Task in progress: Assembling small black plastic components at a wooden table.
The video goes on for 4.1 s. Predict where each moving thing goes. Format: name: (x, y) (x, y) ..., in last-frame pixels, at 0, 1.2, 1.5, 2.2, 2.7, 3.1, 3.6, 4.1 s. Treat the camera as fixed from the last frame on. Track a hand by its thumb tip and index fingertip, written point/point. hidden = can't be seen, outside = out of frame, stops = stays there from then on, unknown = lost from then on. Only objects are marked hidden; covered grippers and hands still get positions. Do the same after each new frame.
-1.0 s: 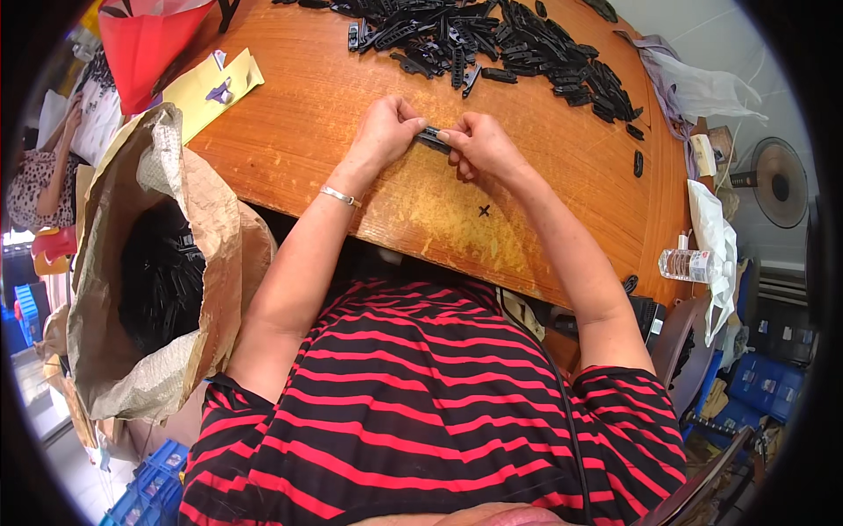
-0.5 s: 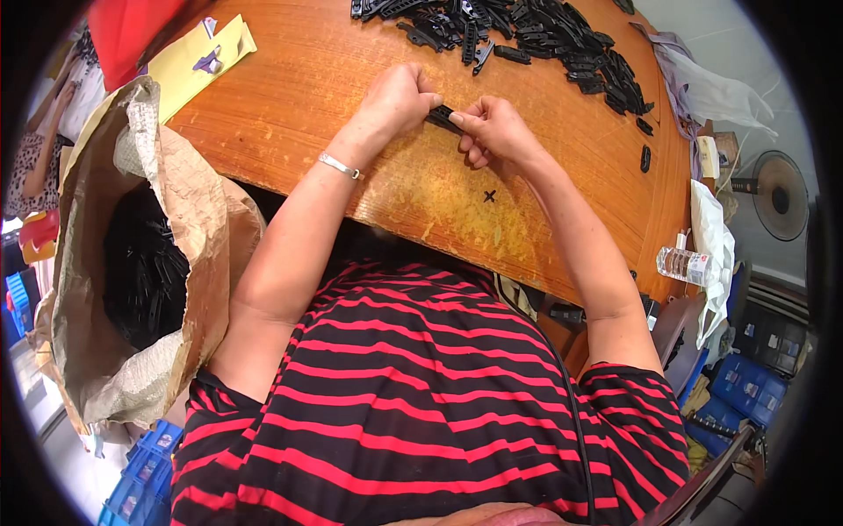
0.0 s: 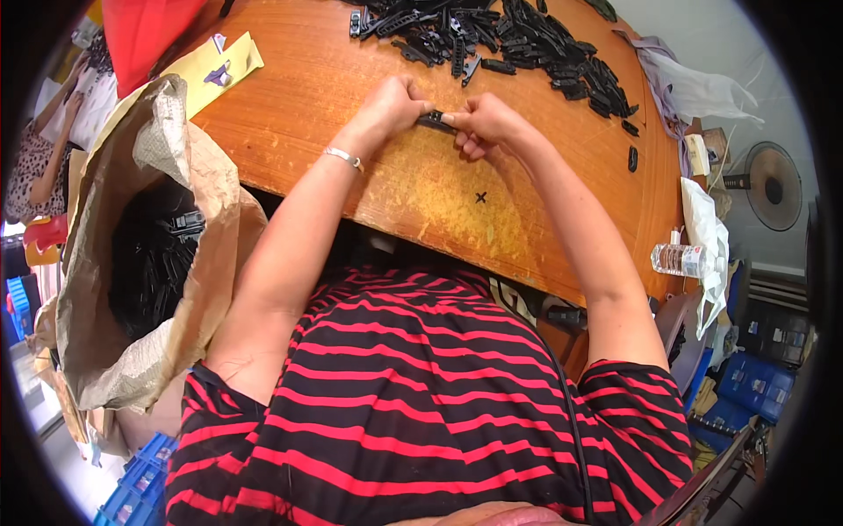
black plastic clip assembly: (436, 121) (431, 118) (383, 88) hidden hidden hidden hidden hidden
long black plastic clip piece: (414, 54) (414, 54) (414, 54) (414, 54) (421, 62) (418, 77) (402, 87) (427, 121)
short black plastic clip piece: (498, 66) (498, 66) (498, 66) (498, 66) (494, 65) (496, 78) (427, 134) (436, 139)
left hand: (428, 107)/(415, 106) (429, 124)/(426, 110) (381, 102)/(375, 82) (374, 78)/(373, 74) (411, 70)/(414, 53) (408, 86)/(402, 76) (401, 95)/(392, 74) (427, 122)/(423, 100)
right hand: (443, 116)/(457, 127) (442, 124)/(444, 114) (396, 91)/(403, 79) (141, 253)/(112, 207) (496, 81)/(500, 66) (499, 81)/(503, 70) (431, 118)/(442, 120) (449, 114)/(449, 119)

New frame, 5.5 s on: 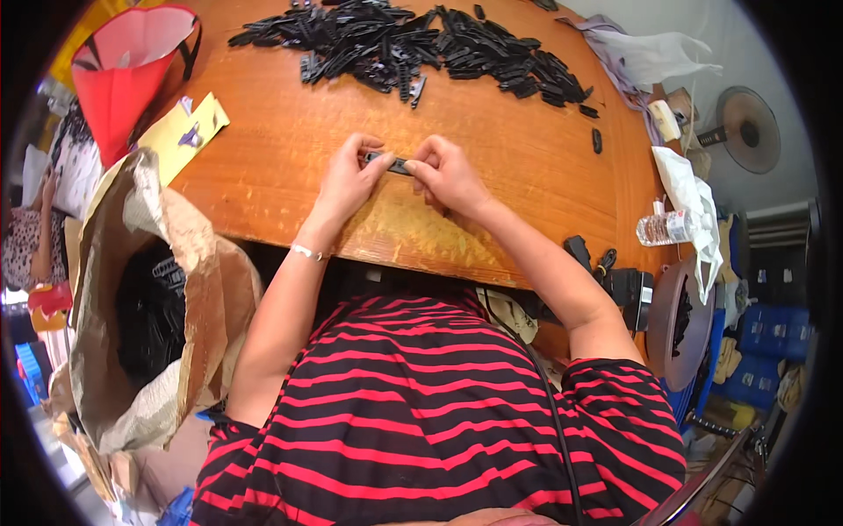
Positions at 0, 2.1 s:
left hand: (388, 155)/(378, 151) (345, 189)/(340, 169)
right hand: (409, 160)/(418, 162) (555, 56)/(563, 63)

